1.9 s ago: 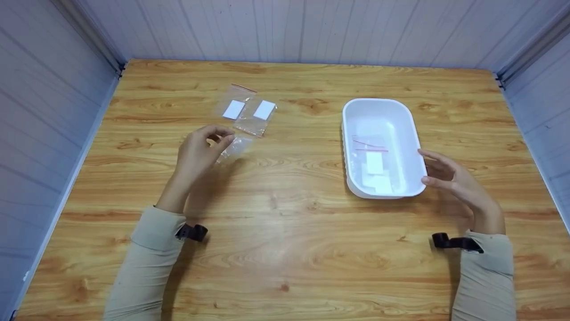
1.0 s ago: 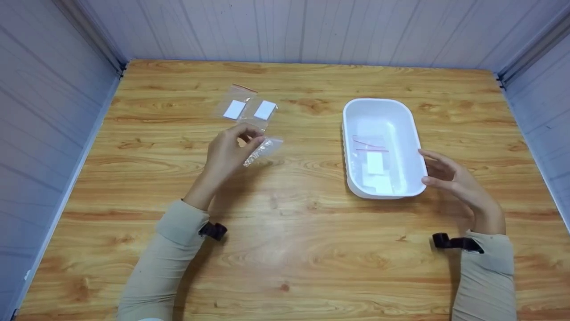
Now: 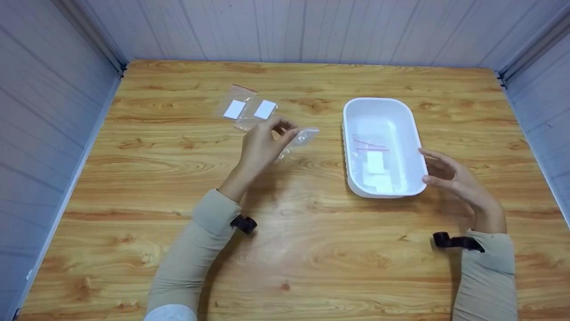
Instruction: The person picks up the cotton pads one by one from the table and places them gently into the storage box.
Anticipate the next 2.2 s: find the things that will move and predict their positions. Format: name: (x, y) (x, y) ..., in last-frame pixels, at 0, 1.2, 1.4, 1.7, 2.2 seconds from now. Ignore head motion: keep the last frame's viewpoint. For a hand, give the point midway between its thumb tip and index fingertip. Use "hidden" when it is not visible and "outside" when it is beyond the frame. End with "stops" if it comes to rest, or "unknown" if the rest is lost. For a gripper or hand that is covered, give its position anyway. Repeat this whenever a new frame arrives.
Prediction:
cotton pad in clear zip bag: (299, 140) (340, 129) (347, 124) (356, 120) (371, 116)
left hand: (294, 127) (334, 119) (339, 113) (348, 108) (363, 105)

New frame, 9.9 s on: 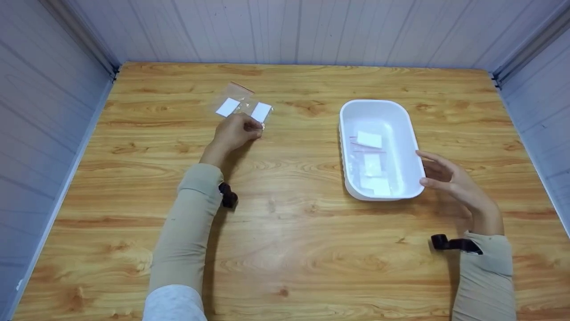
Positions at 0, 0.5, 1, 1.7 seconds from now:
left hand: (259, 129) (258, 129) (258, 125) (256, 114)

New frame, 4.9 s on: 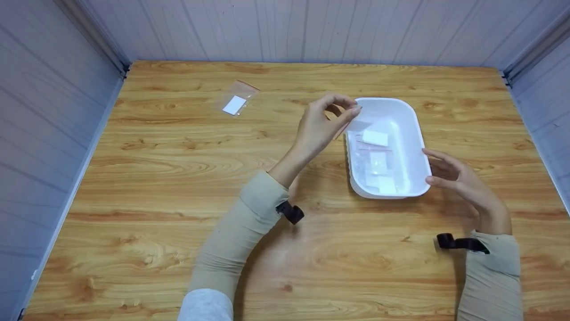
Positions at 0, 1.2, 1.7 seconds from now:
cotton pad in clear zip bag: (358, 120) (378, 144) (384, 153)
left hand: (354, 106) (381, 131) (389, 138)

